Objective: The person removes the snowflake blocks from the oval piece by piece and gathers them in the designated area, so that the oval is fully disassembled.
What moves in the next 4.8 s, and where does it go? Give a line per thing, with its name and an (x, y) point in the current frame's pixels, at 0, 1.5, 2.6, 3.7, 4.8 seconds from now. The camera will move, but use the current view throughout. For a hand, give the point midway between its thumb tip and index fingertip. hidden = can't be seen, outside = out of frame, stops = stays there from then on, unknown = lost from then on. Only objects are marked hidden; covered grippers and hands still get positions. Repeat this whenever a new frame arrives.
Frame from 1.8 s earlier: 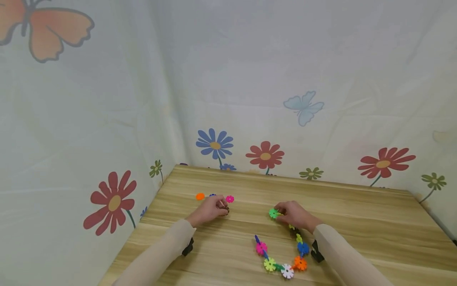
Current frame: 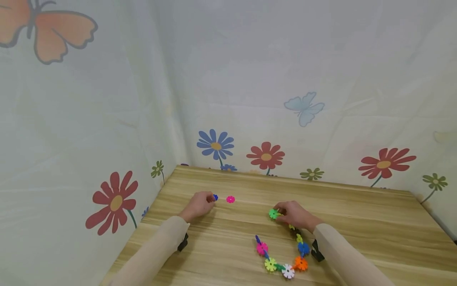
green snowflake block: (273, 214) (272, 214) (266, 215) (263, 217) (260, 218)
chain of colorful snowflake blocks: (301, 264) (302, 264) (302, 259) (308, 251) (309, 249)
left hand: (211, 201) (258, 211) (260, 213) (260, 215) (257, 216)

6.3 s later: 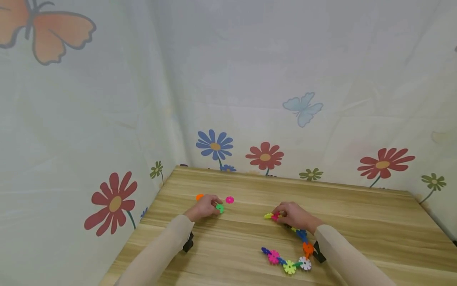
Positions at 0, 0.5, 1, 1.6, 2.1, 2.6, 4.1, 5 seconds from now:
left hand: (218, 207) (213, 206) (211, 204) (228, 207) (242, 213) (253, 216) (261, 215) (257, 211)

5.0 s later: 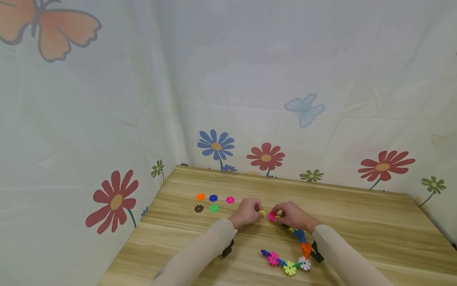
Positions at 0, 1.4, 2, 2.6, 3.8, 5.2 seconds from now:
yellow snowflake block: (262, 212) (231, 207) stops
left hand: (258, 212) (227, 204) (225, 208) (227, 205) (255, 217) (259, 213)

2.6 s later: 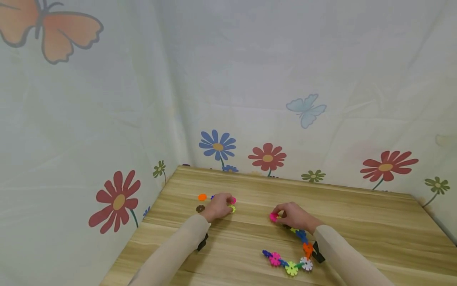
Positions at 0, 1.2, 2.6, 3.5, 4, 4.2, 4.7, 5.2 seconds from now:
pink snowflake block: (273, 217) (273, 216) (267, 216) (262, 216) (261, 219) (260, 219) (259, 219) (257, 213)
chain of colorful snowflake blocks: (308, 249) (307, 248) (303, 244) (302, 237) stops
left hand: (228, 205) (257, 217) (260, 214) (257, 213) (257, 214) (257, 214) (256, 215) (253, 210)

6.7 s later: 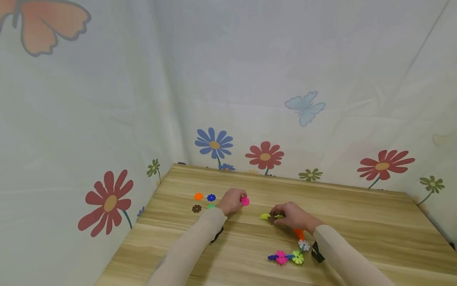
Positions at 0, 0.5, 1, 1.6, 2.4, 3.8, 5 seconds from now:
yellow snowflake block: (265, 216) (265, 216) (264, 217) (264, 216) (264, 217) (264, 216) (250, 212)
left hand: (240, 200) (237, 196) (242, 207) (256, 218) (259, 218) (259, 216) (246, 211)

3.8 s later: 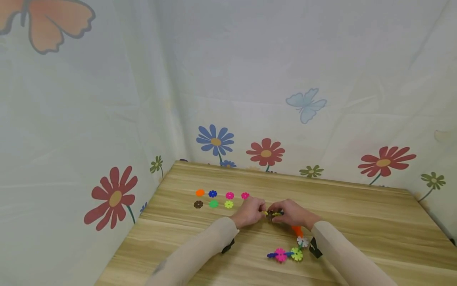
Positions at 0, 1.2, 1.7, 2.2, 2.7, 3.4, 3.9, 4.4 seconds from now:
yellow snowflake block: (265, 212) (251, 208) (245, 207) (245, 209) (245, 207) (246, 207) hidden hidden
left hand: (260, 212) (246, 207) (242, 206) (240, 208) (240, 206) (241, 205) (248, 208) (259, 214)

